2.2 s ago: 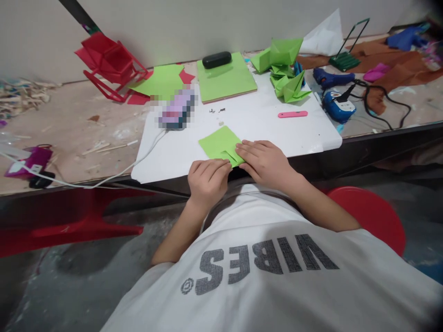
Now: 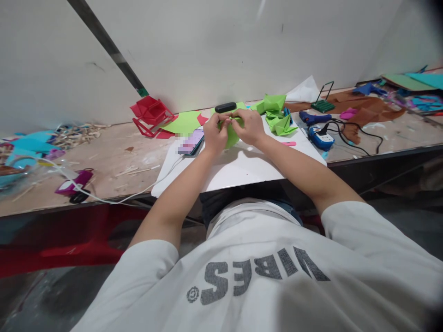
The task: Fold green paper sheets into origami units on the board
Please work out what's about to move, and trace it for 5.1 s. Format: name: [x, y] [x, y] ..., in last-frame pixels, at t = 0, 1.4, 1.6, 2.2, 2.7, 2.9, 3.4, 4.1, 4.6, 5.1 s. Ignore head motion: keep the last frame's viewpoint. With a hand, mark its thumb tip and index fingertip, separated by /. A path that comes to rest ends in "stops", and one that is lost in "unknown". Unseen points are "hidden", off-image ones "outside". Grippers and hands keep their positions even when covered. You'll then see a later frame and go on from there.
left hand: [230, 116]/[228, 121] [234, 120]/[229, 118] [235, 120]/[230, 117] [235, 120]/[230, 120] [238, 122]/[233, 118] [240, 122]/[235, 117] [242, 118]/[232, 124] [231, 113]/[228, 116] [227, 113]/[230, 116] [237, 115]/[232, 114]
right hand: [231, 120]/[229, 119] [233, 110]/[235, 120] [235, 109]/[238, 119] [237, 109]/[237, 116] [241, 107]/[240, 114] [238, 109]/[237, 114] [239, 107]/[237, 113] [240, 109]/[238, 112] [238, 111]/[236, 114] [242, 105]/[240, 113]

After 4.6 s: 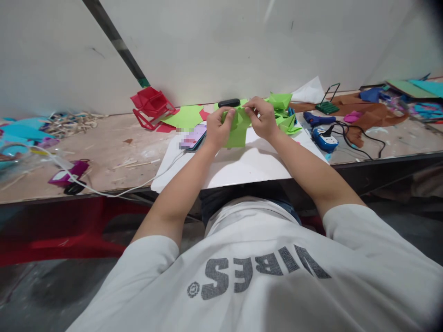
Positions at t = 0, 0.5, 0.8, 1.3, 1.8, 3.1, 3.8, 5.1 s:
left hand: [234, 108]/[235, 112] [243, 111]/[237, 111] [248, 115]/[237, 111] [244, 118]/[233, 108] [241, 117]/[231, 107] [243, 115]/[235, 110] [235, 127]/[234, 103] [229, 109]/[223, 115]
right hand: [244, 108]/[241, 111] [249, 102]/[245, 110] [246, 103]/[242, 111] [256, 91]/[246, 100] [248, 98]/[250, 109] [236, 108]/[239, 116] [250, 95]/[249, 107] [240, 105]/[244, 103]

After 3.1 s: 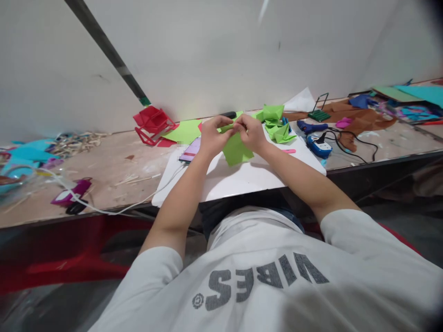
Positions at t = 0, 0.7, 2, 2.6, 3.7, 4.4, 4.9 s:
folded green paper sheet: [237, 146] [239, 138] [238, 142] [250, 134] [236, 128] [239, 122] [240, 127]
left hand: [238, 127]/[230, 122] [232, 138]/[229, 116] [225, 121]/[219, 128] [235, 129]/[228, 131] [228, 131]/[228, 131] [227, 121]/[219, 124] [222, 130]/[216, 126]
right hand: [231, 121]/[235, 128] [243, 109]/[243, 118] [234, 118]/[239, 116] [231, 125]/[235, 132] [232, 129]/[233, 121] unknown

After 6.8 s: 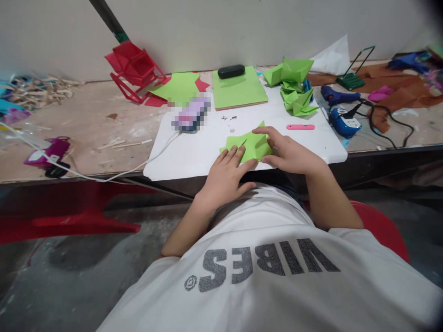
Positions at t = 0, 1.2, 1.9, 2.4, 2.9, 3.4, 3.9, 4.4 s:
left hand: [253, 183]/[253, 162] [252, 182]/[254, 160] [251, 183]/[255, 160] [251, 173]/[247, 159] [254, 174]/[248, 160] [253, 168]/[247, 158] [245, 155]/[247, 150] [245, 156]/[247, 148]
right hand: [264, 162]/[251, 133] [261, 161]/[252, 141] [256, 156]/[249, 142] [248, 155]/[244, 146] [252, 156]/[248, 147] [255, 155]/[251, 145] [255, 153]/[251, 148] [257, 148]/[249, 143]

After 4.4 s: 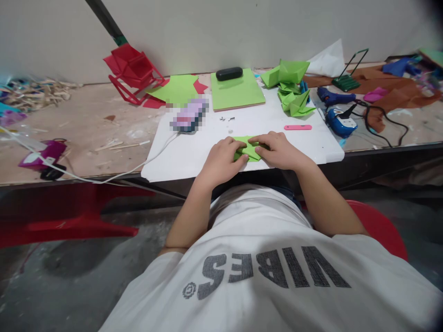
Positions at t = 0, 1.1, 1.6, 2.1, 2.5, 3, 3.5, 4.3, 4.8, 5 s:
left hand: [244, 156]/[246, 148] [259, 159]/[253, 159] unknown
right hand: [256, 148]/[247, 143] [259, 156]/[248, 140] [259, 155]/[252, 139] [258, 155]/[251, 139] [256, 161]/[247, 140] [257, 161]/[246, 142] [255, 158]/[247, 147] [252, 155]/[247, 151] stops

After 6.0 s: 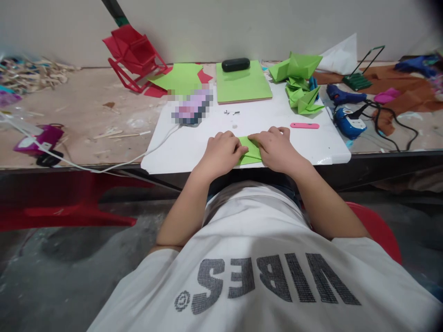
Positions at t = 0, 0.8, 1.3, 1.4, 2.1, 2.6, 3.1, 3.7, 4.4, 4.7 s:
folded green paper sheet: [249, 150] [240, 147] [244, 145] [245, 146] [241, 146] [242, 147] [251, 166] [250, 147] [250, 150] [250, 152]
left hand: [243, 147]/[238, 155] [260, 176]/[259, 153] [254, 178]/[259, 153] [255, 178]/[259, 154] [257, 175]/[257, 159] [254, 173]/[256, 159] [245, 183]/[251, 180] [254, 161]/[258, 127] [233, 163]/[243, 155] [235, 166]/[245, 152]
right hand: [259, 146]/[247, 141] [260, 148]/[251, 141] [262, 151]/[251, 153] [262, 154]/[251, 156] [249, 152]/[246, 146] [252, 139]/[247, 130] [258, 177]/[265, 193] [276, 149]/[264, 149] [271, 155]/[259, 154] [270, 164]/[257, 155]

